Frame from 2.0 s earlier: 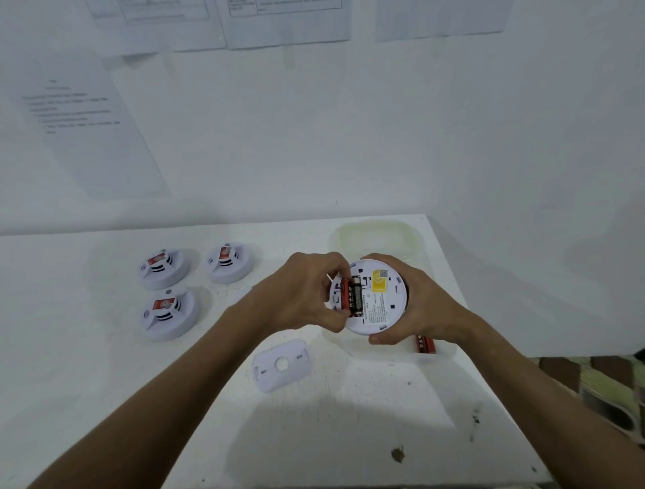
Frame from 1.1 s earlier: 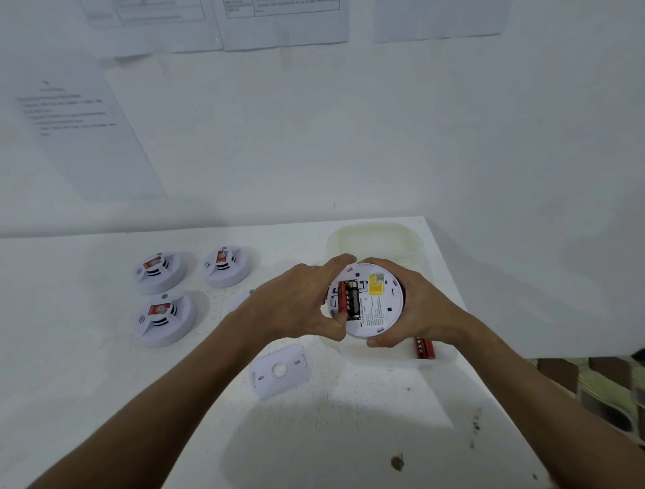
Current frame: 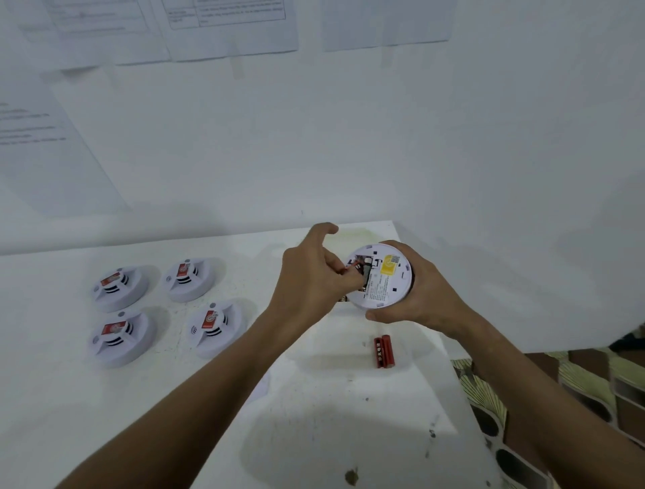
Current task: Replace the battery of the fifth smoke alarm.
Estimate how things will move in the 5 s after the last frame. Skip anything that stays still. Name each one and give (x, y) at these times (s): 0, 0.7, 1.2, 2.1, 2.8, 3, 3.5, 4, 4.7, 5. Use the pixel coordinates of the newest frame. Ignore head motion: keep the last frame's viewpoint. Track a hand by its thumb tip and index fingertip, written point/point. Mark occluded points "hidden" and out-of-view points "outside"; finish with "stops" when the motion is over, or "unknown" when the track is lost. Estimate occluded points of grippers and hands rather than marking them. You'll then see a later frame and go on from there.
round white smoke alarm: (379, 275) (404, 268) (399, 272) (373, 292) (366, 291) (366, 292) (384, 286) (414, 290) (440, 318) (445, 329)
black and silver AA battery: (366, 274) (394, 266) (387, 269) (361, 291) (355, 289) (349, 287) (346, 262) (342, 290) stops
left hand: (356, 270)/(340, 227) (345, 277)/(354, 248) (357, 256)/(358, 220) (355, 302)/(362, 241) (352, 305)/(359, 256) (351, 303)/(356, 256) (342, 265)/(340, 256) (342, 287)/(340, 276) (384, 347)/(391, 300) (386, 365)/(396, 303)
right hand: (370, 316)/(371, 251) (397, 305)/(400, 246) (393, 310)/(393, 250) (368, 335)/(364, 265) (362, 332)/(358, 264) (364, 333)/(359, 265) (380, 326)/(378, 260) (408, 328)/(409, 265) (434, 361)/(434, 293) (439, 375)/(439, 307)

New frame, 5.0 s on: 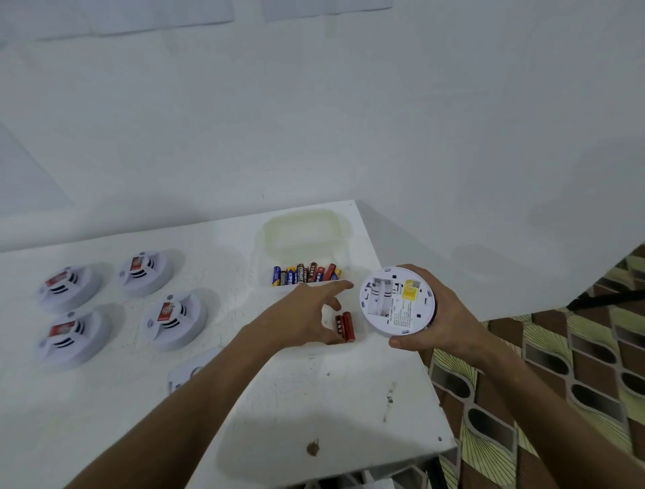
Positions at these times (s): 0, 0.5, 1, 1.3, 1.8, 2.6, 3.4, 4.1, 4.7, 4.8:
round white smoke alarm: (397, 300) (396, 302) (376, 280) (367, 272) (363, 274) (366, 275) (397, 300) (336, 294) (260, 298) (253, 300)
red AA battery: (341, 328) (341, 325) (323, 290) (338, 265) (341, 271) (345, 273) (375, 296) (312, 302) (238, 301) (231, 303)
red AA battery: (349, 327) (349, 327) (349, 327) (349, 327) (349, 327) (349, 327) (348, 323) (317, 276) (241, 299) (232, 302)
left hand: (344, 340)/(354, 280) (348, 341)/(354, 273) (333, 305)/(331, 234) (342, 280)/(339, 206) (340, 279)/(348, 231) (338, 268)/(329, 222) (357, 340)/(357, 264) (322, 295)/(313, 217) (242, 338)/(224, 236) (235, 341)/(213, 240)
right hand: (392, 345)/(391, 280) (391, 343)/(389, 281) (372, 320)/(371, 258) (360, 309)/(358, 250) (357, 308)/(354, 249) (361, 311)/(360, 251) (393, 340)/(392, 282) (334, 336)/(327, 264) (265, 344)/(248, 273) (259, 344)/(240, 276)

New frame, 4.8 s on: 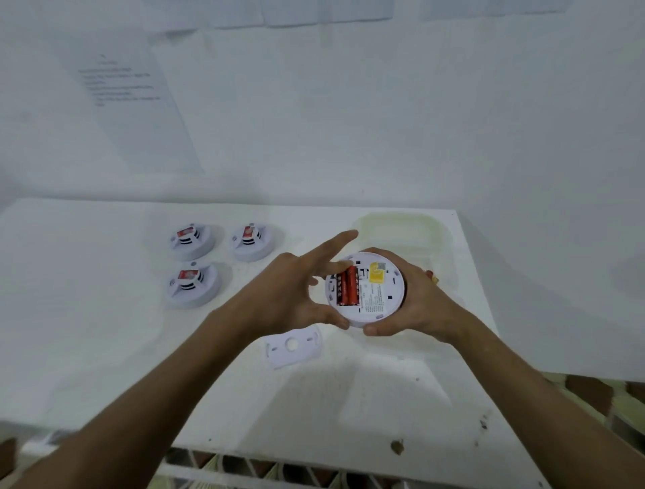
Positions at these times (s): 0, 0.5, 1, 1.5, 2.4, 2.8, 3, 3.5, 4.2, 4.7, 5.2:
round white smoke alarm: (366, 288) (350, 283) (359, 295) (360, 296) (363, 288) (367, 287) (368, 286) (362, 289) (305, 275) (273, 259) (285, 237)
red AA battery: (343, 286) (328, 284) (337, 294) (338, 295) hidden hidden hidden hidden hidden hidden hidden
red AA battery: (353, 285) (336, 281) (346, 294) (347, 296) hidden hidden hidden hidden hidden hidden hidden
white plastic mounting plate: (292, 345) (292, 345) (292, 345) (278, 314) (361, 283) (364, 283) (365, 283) (360, 285) (313, 273) hidden hidden
left hand: (354, 322)/(354, 225) (334, 315)/(323, 230) (293, 370)/(284, 294) (276, 342)/(254, 268) (355, 308)/(356, 246) (361, 307)/(361, 257) (360, 307)/(357, 257) (345, 308)/(357, 259) (283, 306)/(295, 257) (258, 267)/(271, 237) (261, 263)/(265, 211)
right hand: (365, 331)/(357, 263) (351, 325)/(342, 255) (363, 342)/(351, 269) (363, 344)/(351, 270) (363, 331)/(355, 260) (365, 330)/(358, 258) (366, 329)/(359, 259) (367, 332)/(351, 259) (303, 321)/(301, 238) (278, 297)/(271, 223) (283, 277)/(291, 214)

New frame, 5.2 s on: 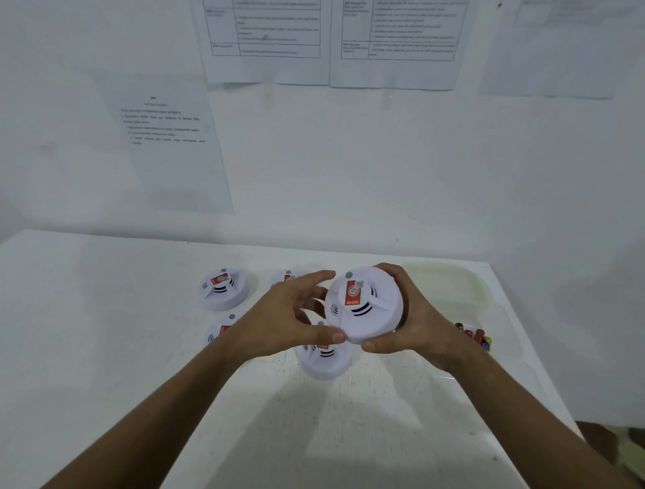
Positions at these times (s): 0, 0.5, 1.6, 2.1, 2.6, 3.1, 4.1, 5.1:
round white smoke alarm: (364, 303) (350, 312) (355, 301) (355, 298) (357, 296) (358, 293) (359, 290) (354, 281)
left hand: (343, 334)/(338, 272) (342, 345)/(349, 278) (346, 329)/(359, 269) (347, 325)/(359, 268) (349, 322)/(361, 263) (350, 321)/(363, 261) (350, 316)/(359, 266) (348, 303)/(345, 270)
right hand: (364, 348)/(364, 276) (353, 353)/(354, 276) (358, 341)/(358, 274) (357, 338)/(358, 271) (358, 336)/(359, 268) (360, 334)/(362, 267) (361, 329)/(364, 263) (358, 310)/(357, 271)

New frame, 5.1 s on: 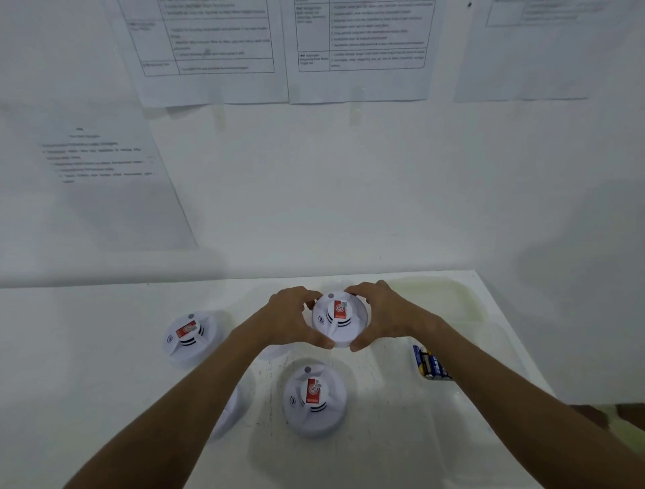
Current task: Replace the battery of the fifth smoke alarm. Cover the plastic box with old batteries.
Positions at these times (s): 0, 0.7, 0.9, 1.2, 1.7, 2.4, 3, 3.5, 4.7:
round white smoke alarm: (340, 318) (338, 330) (339, 330) (345, 336) stops
translucent lid with green rim: (431, 300) (431, 300) (431, 300) (431, 300) (431, 300) (432, 297) (488, 334) (501, 429) (503, 460)
left hand: (335, 346)/(328, 305) (334, 352)/(320, 326) (333, 354)/(319, 322) (364, 335)/(353, 296) (411, 309)/(393, 279) (416, 305)/(383, 275) (458, 332)/(425, 286) (474, 430)/(422, 374) (465, 438)/(420, 408)
right hand: (348, 350)/(342, 302) (347, 355)/(344, 317) (349, 358)/(352, 324) (385, 338)/(384, 287) (475, 311)/(475, 276) (466, 309)/(466, 274) (538, 354)/(546, 295) (546, 451)/(551, 378) (573, 478)/(552, 401)

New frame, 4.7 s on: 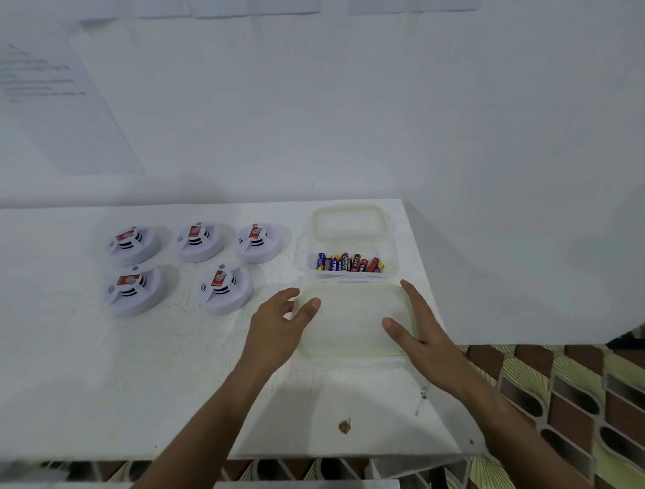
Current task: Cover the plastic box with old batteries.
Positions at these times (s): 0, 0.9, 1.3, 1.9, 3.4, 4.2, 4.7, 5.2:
translucent lid with green rim: (355, 320) (361, 321) (361, 318) (363, 325) (366, 324) (367, 323) (366, 319) (358, 318)
left hand: (317, 296)/(299, 285) (315, 316)/(306, 297) (315, 315)/(291, 287) (336, 333)/(302, 273) (352, 386)/(330, 281) (350, 365)/(346, 273) (354, 357)/(328, 260) (341, 357)/(291, 285)
right hand: (387, 319)/(400, 277) (410, 311)/(422, 277) (410, 311)/(432, 282) (397, 331)/(419, 272) (401, 374)/(401, 271) (394, 370)/(387, 264) (390, 363)/(405, 261) (385, 359)/(430, 286)

